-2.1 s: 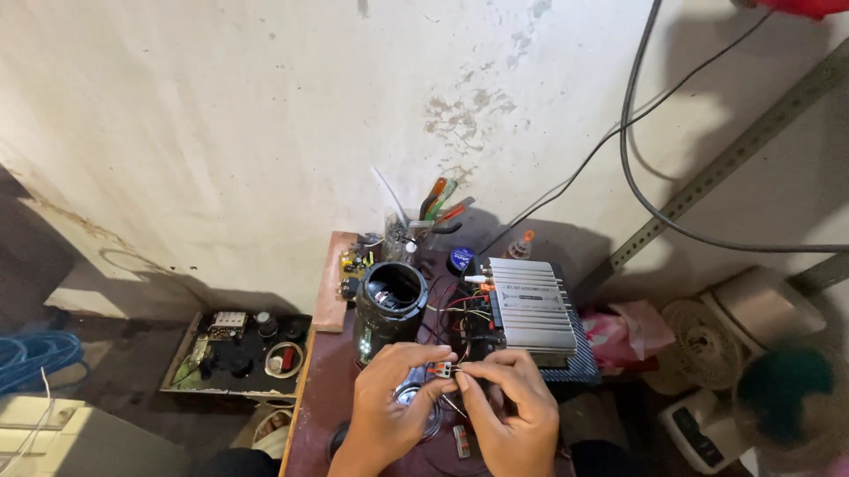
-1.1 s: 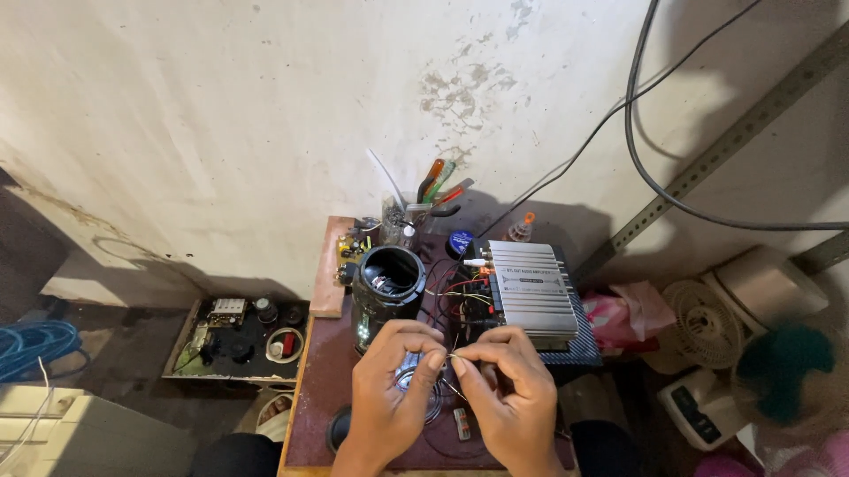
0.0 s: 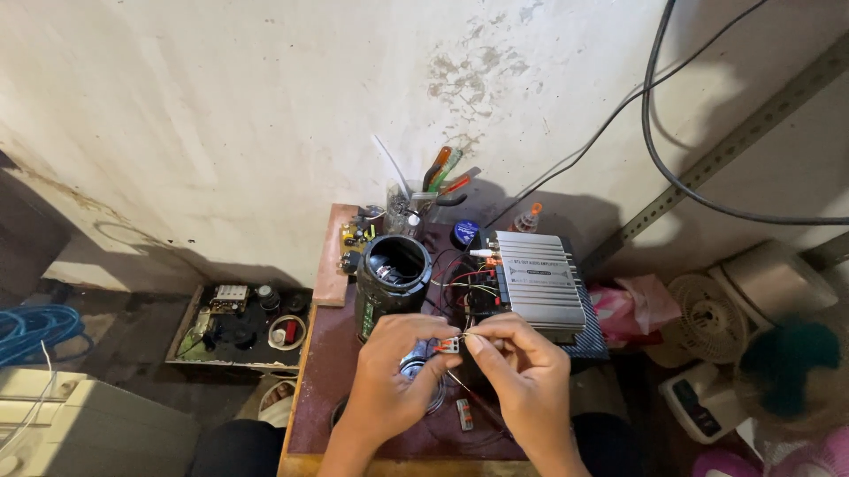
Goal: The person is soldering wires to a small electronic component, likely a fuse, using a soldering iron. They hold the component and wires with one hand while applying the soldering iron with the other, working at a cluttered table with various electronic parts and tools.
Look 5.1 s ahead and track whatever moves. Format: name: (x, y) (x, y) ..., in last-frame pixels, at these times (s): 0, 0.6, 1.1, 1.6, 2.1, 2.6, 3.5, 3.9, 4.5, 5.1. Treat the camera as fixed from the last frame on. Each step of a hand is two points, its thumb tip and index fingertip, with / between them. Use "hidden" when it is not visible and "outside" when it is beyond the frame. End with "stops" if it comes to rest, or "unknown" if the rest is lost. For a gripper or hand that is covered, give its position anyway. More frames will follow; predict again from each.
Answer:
left hand: (458, 355)/(453, 335) (454, 356)/(458, 333) (457, 356)/(460, 335) (456, 354)/(462, 337) (456, 357)/(459, 329) (455, 353)/(443, 346) (439, 342)/(455, 340) (418, 342)/(450, 338) (443, 343)/(446, 329) (441, 350)/(438, 312)
right hand: (472, 340)/(469, 344) (476, 351)/(476, 347) (477, 355)/(474, 348) (474, 354)/(468, 345) (471, 356)/(466, 344) (473, 353)/(470, 341) (465, 347)/(459, 336) (460, 348)/(457, 336) (465, 347)/(461, 339) (454, 355)/(451, 333)

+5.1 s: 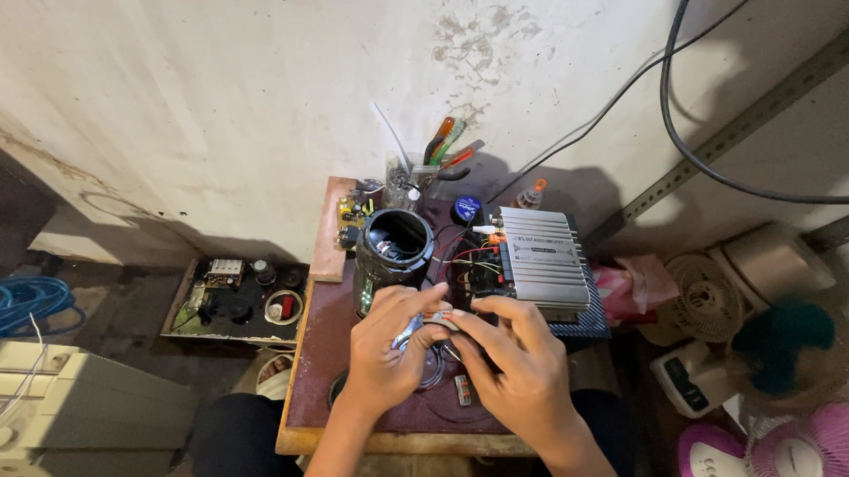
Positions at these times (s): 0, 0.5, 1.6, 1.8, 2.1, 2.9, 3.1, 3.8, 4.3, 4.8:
grey wire connector with orange levers: (442, 318) (441, 320) (424, 338) (430, 341) (438, 342) hidden hidden (399, 316) stops
short thin red and black wire: hidden hidden (444, 343) (444, 348) (454, 341) (458, 325) (450, 316) (418, 311) stops
left hand: (445, 327)/(442, 288) (448, 321)/(440, 281) (420, 338)/(433, 326) (427, 350)/(434, 326) (447, 349)/(456, 328) (439, 327)/(443, 330) (430, 320)/(435, 323) (396, 308)/(403, 308) stops
right hand: (457, 332)/(455, 311) (461, 325)/(459, 313) (451, 361)/(448, 350) (453, 356)/(452, 343) (459, 351)/(460, 334) (505, 339)/(500, 333) (494, 361)/(488, 356) (440, 390)/(443, 357) (439, 396)/(439, 378) (440, 399)/(437, 379)

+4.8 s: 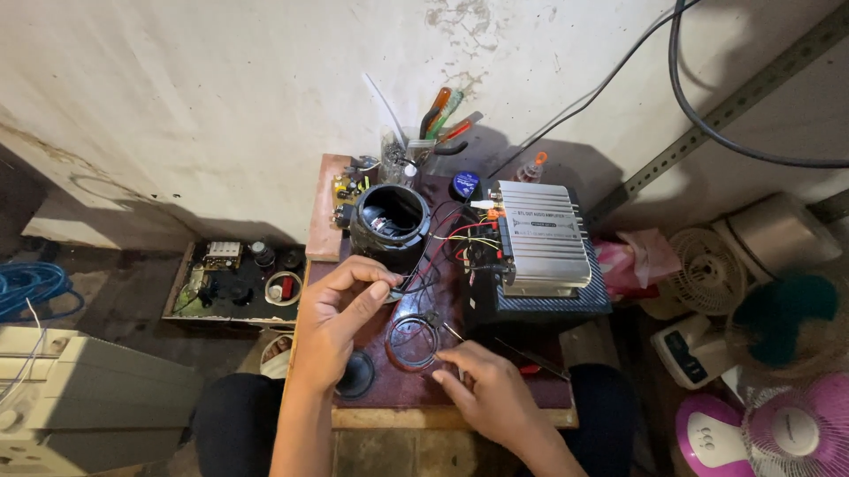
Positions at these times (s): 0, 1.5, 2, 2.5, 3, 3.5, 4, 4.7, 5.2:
grey wire connector with orange levers: (390, 295) hidden (388, 287) (392, 290) hidden hidden hidden (417, 308) (420, 307)
short thin red and black wire: (410, 289) (417, 293) (399, 268) (405, 270) (417, 290) (436, 301) (430, 306) (430, 300) (414, 291)
left hand: (384, 285)/(393, 286) (396, 291)/(406, 290) (374, 280)/(381, 280) (380, 282)/(388, 282) (394, 294)/(404, 292) (417, 309)/(424, 302) (410, 310)/(419, 301) (408, 301)/(418, 293) (393, 291)/(403, 284)
right hand: (438, 376)/(435, 357) (446, 353)/(441, 333) (431, 380)/(416, 351) (459, 371)/(447, 344) (457, 368)/(444, 346) (445, 353)/(435, 342) (512, 316)/(497, 307) (413, 333)/(424, 306) (421, 351)/(415, 334)

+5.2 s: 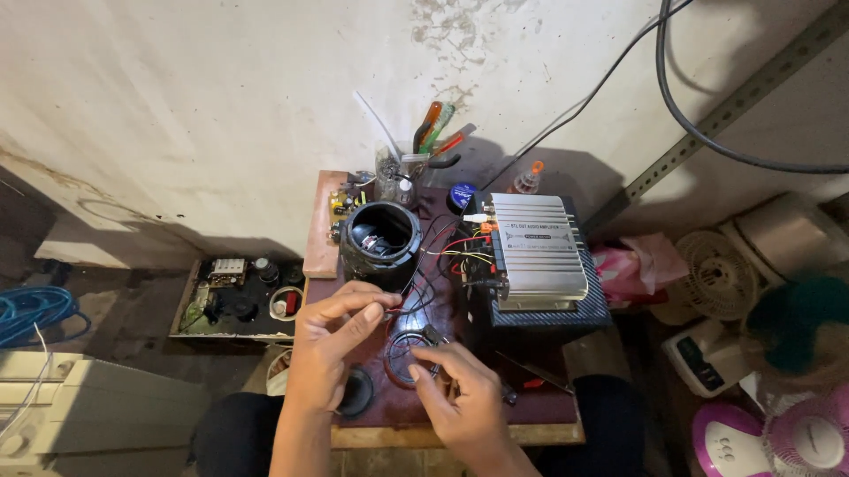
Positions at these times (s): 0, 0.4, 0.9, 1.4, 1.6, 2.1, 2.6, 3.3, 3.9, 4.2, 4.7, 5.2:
grey wire connector with orange levers: (411, 326) (413, 325) (445, 317) (469, 328) (464, 338) (425, 343) (436, 345) (468, 343) (448, 342) stops
short thin red and black wire: (405, 310) (433, 318) (476, 306) (499, 328) (499, 338) (443, 348) (452, 346) (495, 345) (475, 348) (473, 352) (475, 353) (478, 343)
left hand: (383, 311)/(393, 303) (407, 330)/(415, 308) (427, 334)/(433, 295) (405, 315)/(410, 290) (408, 323)/(417, 312) (387, 313)/(388, 322) (382, 298)/(380, 303) (429, 320)/(432, 317) (431, 319)/(425, 317) (411, 321)/(411, 316) (405, 321)/(406, 319) (451, 355)/(457, 336)
right hand: (414, 370)/(409, 353) (421, 356)/(422, 331) (444, 331)/(444, 327) (464, 338)/(461, 329) (455, 347)/(458, 332) (416, 352)/(429, 336) (429, 350)/(444, 336) (459, 353)/(466, 348) (451, 358)/(449, 348) (443, 364)/(449, 352) (448, 366)/(455, 355) (451, 361)/(461, 349)

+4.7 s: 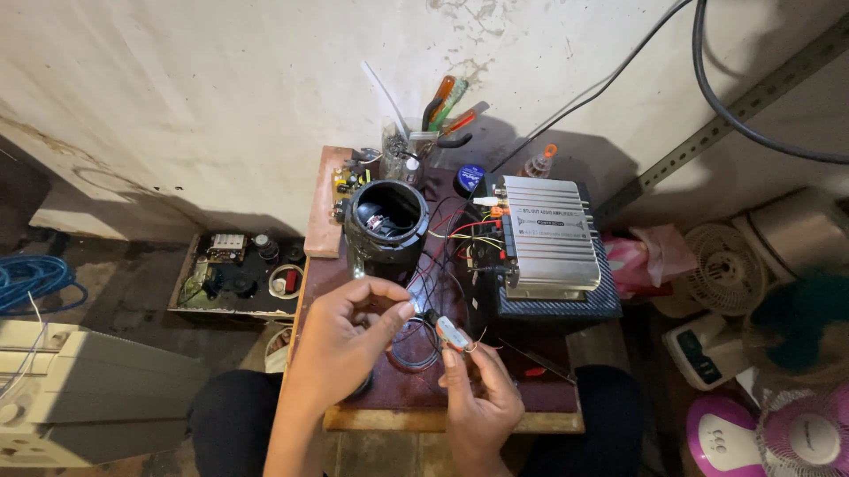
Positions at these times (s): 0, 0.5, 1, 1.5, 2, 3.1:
short thin red and black wire: (479, 342) (483, 333) (469, 318) (435, 296) (425, 300) (462, 316)
left hand: (409, 308)/(410, 304) (455, 345)/(462, 325) (449, 320)/(448, 319) (416, 304)/(417, 301) (408, 305)/(409, 303) (442, 319)/(441, 319)
right hand: (451, 354)/(458, 343) (454, 350)/(465, 338) (445, 343)/(449, 324) (450, 357)/(443, 343) (498, 348)/(489, 341) (432, 393)/(440, 393)

